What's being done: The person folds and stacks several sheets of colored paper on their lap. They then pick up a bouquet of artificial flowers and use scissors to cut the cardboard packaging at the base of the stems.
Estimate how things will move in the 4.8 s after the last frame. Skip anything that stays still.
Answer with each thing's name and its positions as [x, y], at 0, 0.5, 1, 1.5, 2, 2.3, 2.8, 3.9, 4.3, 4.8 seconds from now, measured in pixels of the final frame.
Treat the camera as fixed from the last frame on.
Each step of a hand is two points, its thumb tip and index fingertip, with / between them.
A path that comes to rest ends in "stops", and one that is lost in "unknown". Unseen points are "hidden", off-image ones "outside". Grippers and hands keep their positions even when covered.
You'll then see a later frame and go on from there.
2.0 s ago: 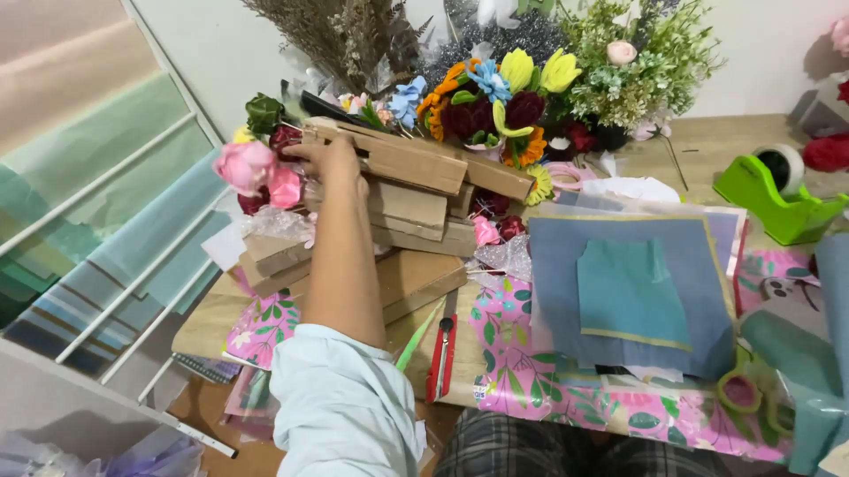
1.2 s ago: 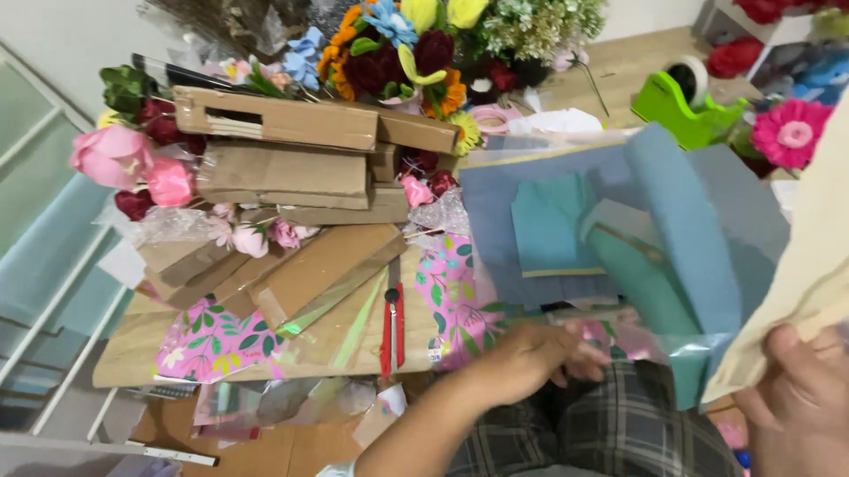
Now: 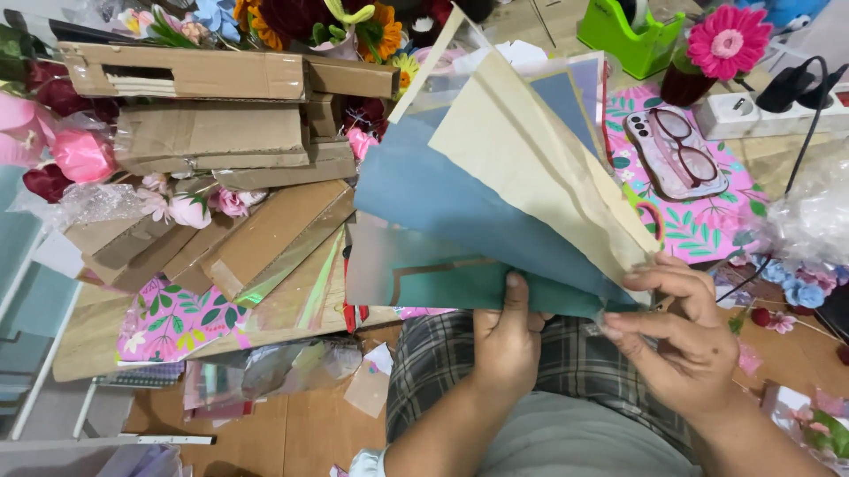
green wrapping sheet with gold stripe: [478, 285] [464, 296] [467, 296] [455, 310] [534, 306] [587, 316] [644, 316] [461, 326] [450, 319] [455, 316]
cream and blue wrapping sheets: [517, 192] [501, 221] [504, 231] [492, 221] [563, 243] [590, 259] [603, 264] [543, 237] [527, 238] [540, 247]
left hand: [514, 277]/[521, 257] [504, 287]/[511, 263] [499, 286]/[508, 262] [493, 287]/[487, 254] [551, 317]/[585, 300] [630, 408]/[614, 385] [596, 330]/[612, 300] [581, 288]/[592, 263] [577, 280]/[585, 261] [586, 291]/[595, 274]
right hand: [609, 326]/[610, 319] [623, 316]/[612, 331] [619, 333]/[618, 339] [596, 366]/[627, 300] [656, 290]/[670, 290] [655, 299]/[668, 296] [650, 340]/[659, 330] [600, 342]/[702, 298] [613, 296]/[625, 296] [639, 303]/[646, 299]

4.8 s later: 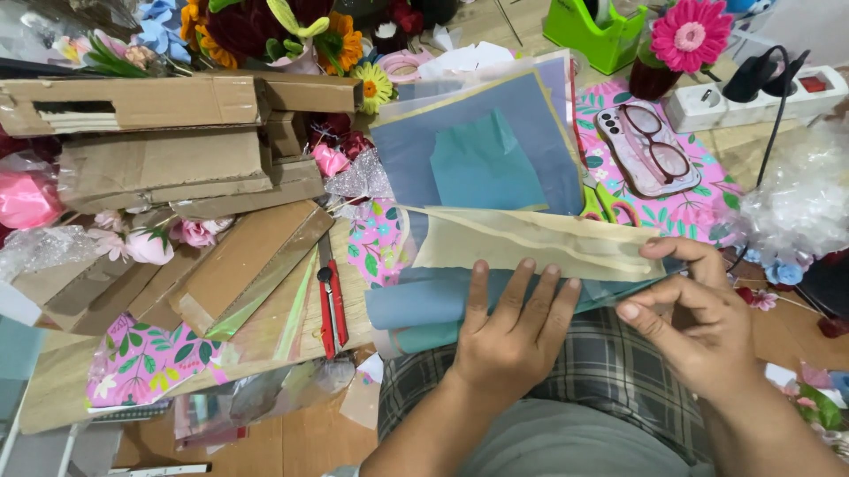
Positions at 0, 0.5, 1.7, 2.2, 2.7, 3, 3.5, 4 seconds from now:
green wrapping sheet with gold stripe: [435, 338] [578, 318] [506, 293] [492, 302] [418, 319] [404, 324] [340, 334] [403, 315]
cream and blue wrapping sheets: [517, 258] [512, 259] [596, 202] [615, 193] [751, 98] [696, 90] [484, 197] [489, 199]
left hand: [566, 305]/[574, 286] [547, 323]/[561, 298] [538, 356]/[555, 355] [529, 374]/[544, 373] [432, 414]/[466, 378] [429, 446]/[413, 375] [366, 401]/[385, 391] [423, 364]/[439, 358]
right hand: [622, 310]/[629, 305] [691, 296]/[702, 298] [715, 235]/[770, 228] [727, 226]/[782, 222] [847, 164]/outside [728, 170]/[769, 161] [541, 280]/[543, 265] [538, 278]/[552, 277]

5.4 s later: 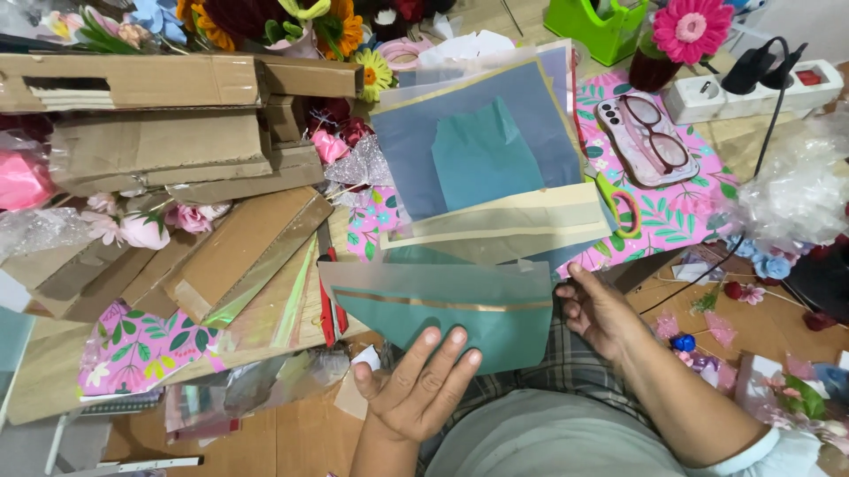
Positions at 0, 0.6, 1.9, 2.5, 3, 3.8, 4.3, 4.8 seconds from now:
green wrapping sheet with gold stripe: [448, 307] [500, 304] [456, 256] [477, 281] [509, 328] [574, 304] [580, 320] [503, 323]
cream and blue wrapping sheets: [504, 232] [575, 204] stops
left hand: [463, 359]/[480, 356] [534, 382]/[550, 371] [523, 309]/[524, 320] [551, 325]/[546, 313] [580, 401]/[587, 373] [564, 309]/[566, 305] [545, 306]/[541, 315] [484, 284]/[486, 297]
right hand: [571, 267]/[572, 279] [619, 363]/[574, 297] [569, 369]/[578, 295] [602, 283]/[623, 253] [617, 263]/[626, 259] [622, 309]/[609, 311] [631, 306]/[628, 313] outside

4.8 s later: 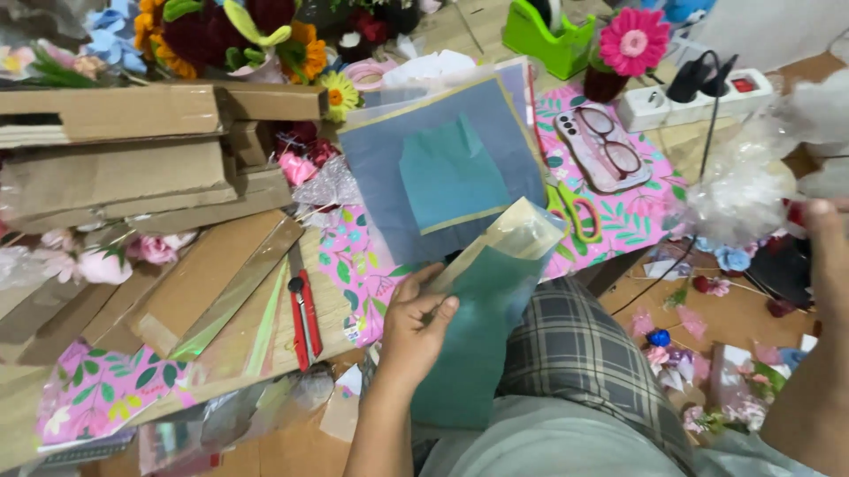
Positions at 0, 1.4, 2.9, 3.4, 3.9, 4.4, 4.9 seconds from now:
green wrapping sheet with gold stripe: [475, 338] [473, 335] [441, 328] [503, 332] [513, 348] [493, 319] [496, 332]
left hand: [454, 300]/[458, 313] [448, 312]/[449, 321] [387, 300]/[390, 315] [452, 300]/[461, 313] [472, 308]/[484, 277] [453, 293]/[458, 275] [449, 293]/[439, 268]
right hand: [807, 202]/[810, 214] [576, 291]/[582, 270] [571, 182]/[611, 130] [540, 297]/[574, 250] [506, 317]/[514, 278] [581, 230]/[595, 208] [558, 264]/[565, 238]

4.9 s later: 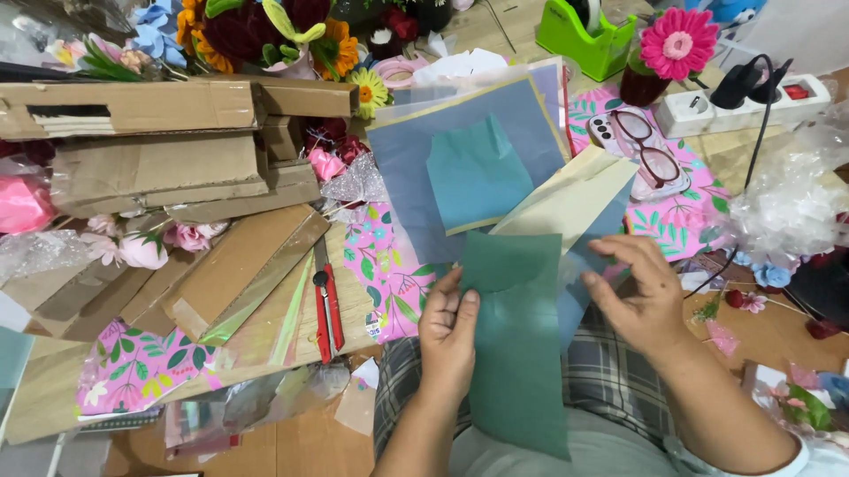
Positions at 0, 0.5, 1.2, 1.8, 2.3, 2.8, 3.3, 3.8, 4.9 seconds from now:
green wrapping sheet with gold stripe: [517, 338] [526, 338] [541, 335] [523, 285] [513, 265] [515, 268] [519, 281] [477, 288] [500, 249]
left hand: [471, 296]/[462, 270] [482, 289]/[473, 263] [499, 285]/[494, 258] [573, 305]/[552, 245] [522, 275]/[530, 250] [516, 275]/[523, 259] [480, 279]/[490, 258] [414, 281]/[429, 260] [448, 252]/[453, 241]
right hand: [586, 272]/[595, 246] [578, 293]/[582, 242] [581, 296]/[593, 244] [555, 249]/[572, 212] [552, 250]/[561, 201] [555, 248]/[565, 196] [562, 234]/[574, 192] [586, 242]/[602, 206] [551, 266]/[553, 226]

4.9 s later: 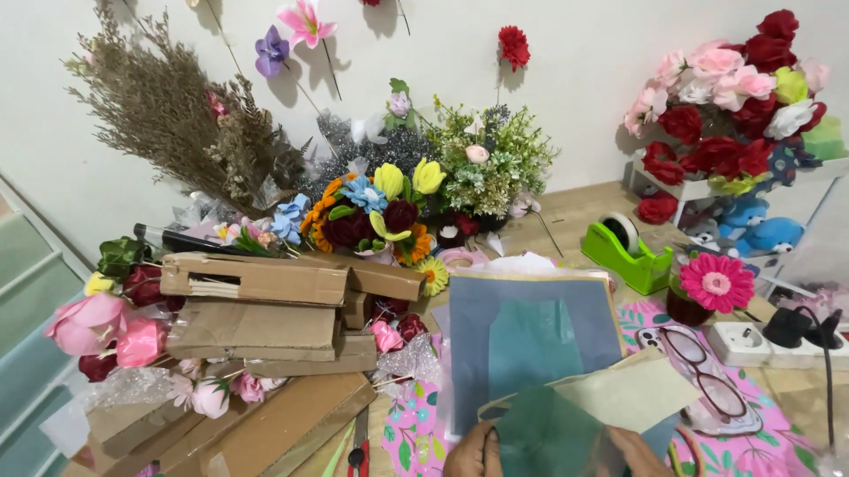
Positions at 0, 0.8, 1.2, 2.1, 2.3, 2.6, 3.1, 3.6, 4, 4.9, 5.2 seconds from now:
green wrapping sheet with gold stripe: [547, 437] [542, 446] [543, 447] [543, 451] [543, 452] [544, 458] [547, 460] [542, 461] [541, 458] outside [541, 466]
left hand: [492, 432]/[498, 420] [487, 427]/[495, 414] [487, 426]/[495, 413] [486, 429]/[491, 417] [486, 429]/[490, 418] [487, 431]/[490, 420] [488, 433]/[489, 418] [487, 433]/[490, 419] [487, 433]/[490, 419] [458, 462]/[479, 446] outside
right hand: [605, 469]/[604, 419] [597, 455]/[601, 417] [596, 454]/[599, 417] [597, 455]/[593, 421] [599, 455]/[596, 423] [599, 456]/[595, 424] [599, 454]/[595, 430] [600, 455]/[596, 432] [597, 459]/[592, 432] [639, 438]/[642, 412] outside

